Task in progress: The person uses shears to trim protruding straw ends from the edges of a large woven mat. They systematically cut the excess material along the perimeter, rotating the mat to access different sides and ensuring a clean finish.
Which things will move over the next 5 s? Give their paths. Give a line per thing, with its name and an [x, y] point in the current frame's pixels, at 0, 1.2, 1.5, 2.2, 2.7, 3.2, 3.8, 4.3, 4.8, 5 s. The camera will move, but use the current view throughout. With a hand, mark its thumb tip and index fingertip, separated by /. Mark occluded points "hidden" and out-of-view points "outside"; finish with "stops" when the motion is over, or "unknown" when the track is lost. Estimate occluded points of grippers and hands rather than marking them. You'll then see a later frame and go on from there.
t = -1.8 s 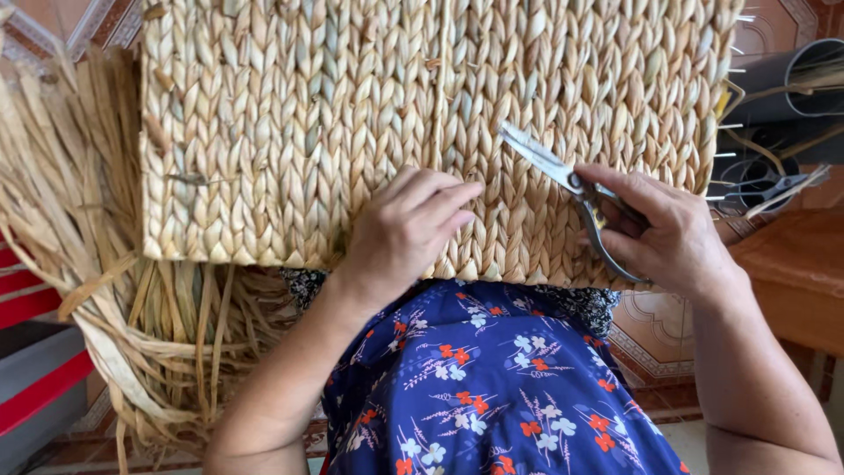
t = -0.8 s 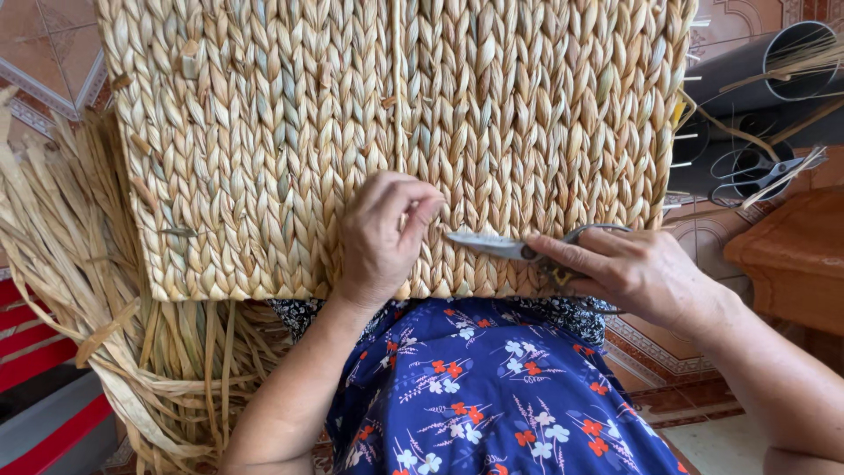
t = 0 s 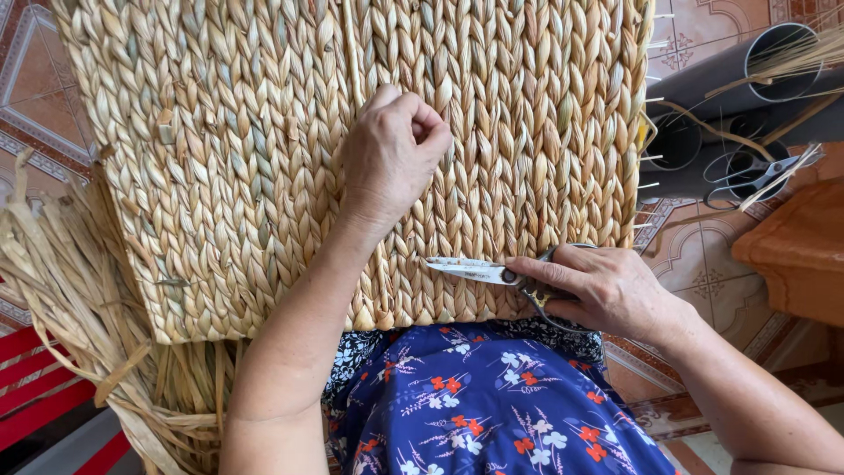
woven straw mat: [367, 145] [367, 145] [364, 146] [361, 133] [363, 119] [353, 116] [357, 127] [355, 129] [351, 132] [349, 135]
metal shears: [509, 274] [526, 126] [525, 129] [672, 93] [664, 99] [638, 104] [673, 248] [654, 239] [678, 244] [670, 282]
left hand: [436, 127]/[425, 137] [428, 111]/[423, 112] [428, 113]/[422, 113] [321, 65]/[320, 74] [519, 169]/[499, 79] [573, 195]/[600, 183] [597, 209]/[594, 201] [582, 203]/[584, 196] [570, 239]/[591, 225] [571, 263]/[578, 258]
right hand: [550, 310]/[512, 258] [569, 177]/[534, 105] [563, 179]/[528, 108] [638, 125]/[675, 59] [632, 140]/[665, 77] [611, 132]/[643, 69] [677, 288]/[689, 233] [681, 285]/[668, 225] [695, 292]/[687, 234] [697, 326]/[686, 268]

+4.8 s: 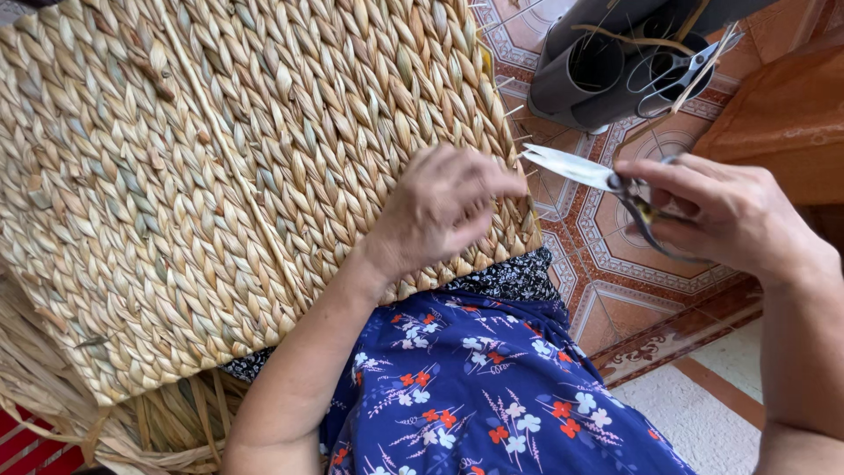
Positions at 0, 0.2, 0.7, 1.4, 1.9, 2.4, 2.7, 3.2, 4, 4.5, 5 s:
woven straw mat: [231, 165] [232, 168] [237, 167] [284, 141] [219, 113] outside outside [326, 38] [364, 53] [358, 56] [359, 60]
metal shears: [616, 182] [620, 223] [583, 237] [552, 95] [682, 88] outside outside outside [278, 121] [286, 130] [290, 133]
left hand: [498, 209]/[511, 191] [507, 232]/[511, 226] [507, 217]/[501, 212] [64, 288]/[41, 288] [8, 371]/[27, 345] outside [39, 269]/[43, 236] [210, 180]/[215, 179] [251, 103]/[247, 107] [254, 104]/[250, 114] [252, 105]/[251, 115]
right hand: [646, 226]/[620, 170] [657, 260]/[630, 204] [615, 273]/[589, 220] [530, 136]/[546, 55] [617, 153]/[685, 67] outside outside outside [289, 143]/[281, 107] [296, 151]/[293, 119] [295, 145]/[295, 122]

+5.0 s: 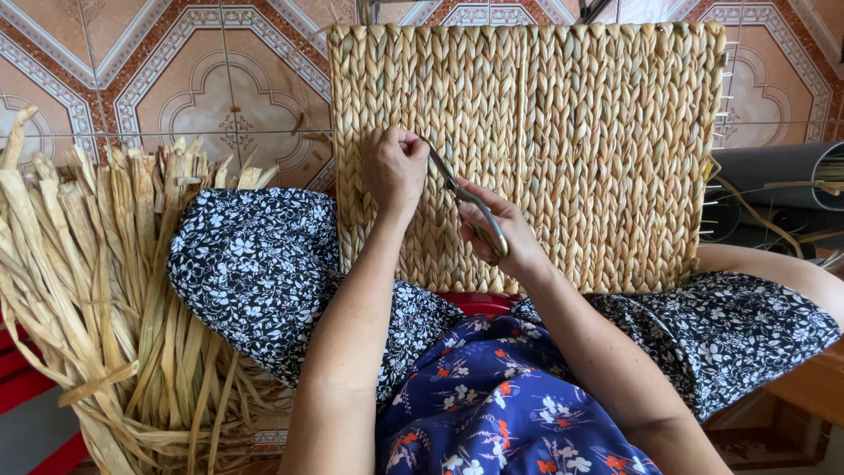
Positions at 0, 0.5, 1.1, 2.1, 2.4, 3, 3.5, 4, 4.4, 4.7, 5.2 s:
woven straw mat: [521, 158] [524, 156] [523, 156] [513, 159] [522, 152] [523, 154] [511, 155] [491, 147] [472, 157] [456, 158] [440, 157]
metal shears: [458, 189] [460, 184] [455, 189] [601, 187] [740, 187] outside hidden hidden hidden hidden hidden
left hand: [415, 138]/[411, 146] [416, 140]/[412, 147] [416, 141]/[412, 148] [501, 209]/[482, 151] [505, 209]/[492, 155] [568, 293]/[592, 246] [406, 168]/[375, 128] [303, 121]/[311, 123] [286, 111]/[291, 120] [268, 132]/[275, 142] [261, 142]/[278, 155]
right hand: [466, 205]/[459, 180] [467, 201]/[461, 175] [458, 205]/[454, 179] [591, 212]/[596, 187] [734, 199]/[756, 174] outside outside [663, 136]/[688, 130] [638, 153]/[655, 148] [622, 144]/[638, 135] [525, 91]/[589, 35]

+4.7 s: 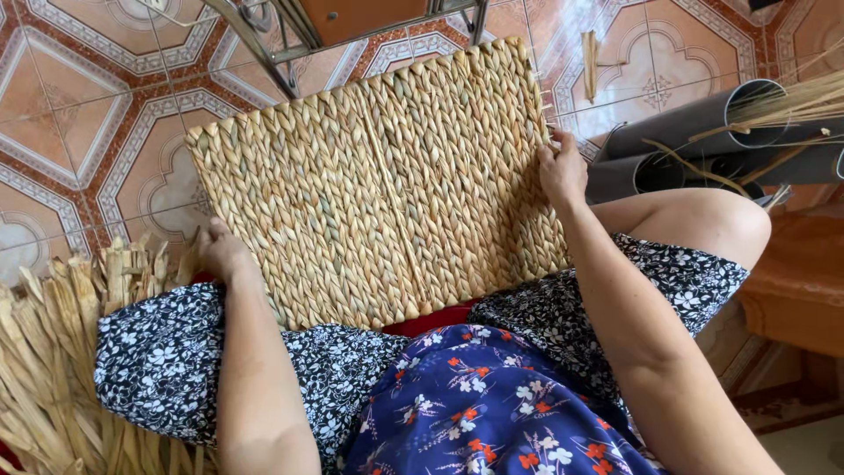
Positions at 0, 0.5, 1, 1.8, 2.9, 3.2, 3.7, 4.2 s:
woven straw mat: [389, 198] [380, 198] [373, 203] [379, 190] [412, 130] [437, 210] [503, 249] [536, 177]
left hand: [211, 219]/[223, 225] [201, 233]/[222, 239] [200, 239]/[216, 243] [199, 231]/[210, 231] [80, 225]/[104, 184] [117, 246]/[140, 189] [226, 343]/[204, 257] [144, 267]/[168, 211]
right hand: [543, 145]/[558, 131] [404, 136]/[440, 74] [426, 120]/[455, 62] [400, 252]/[400, 194] [759, 107]/[712, 90] [835, 129]/[785, 96] [798, 166]/[770, 156] [798, 163]/[782, 161]

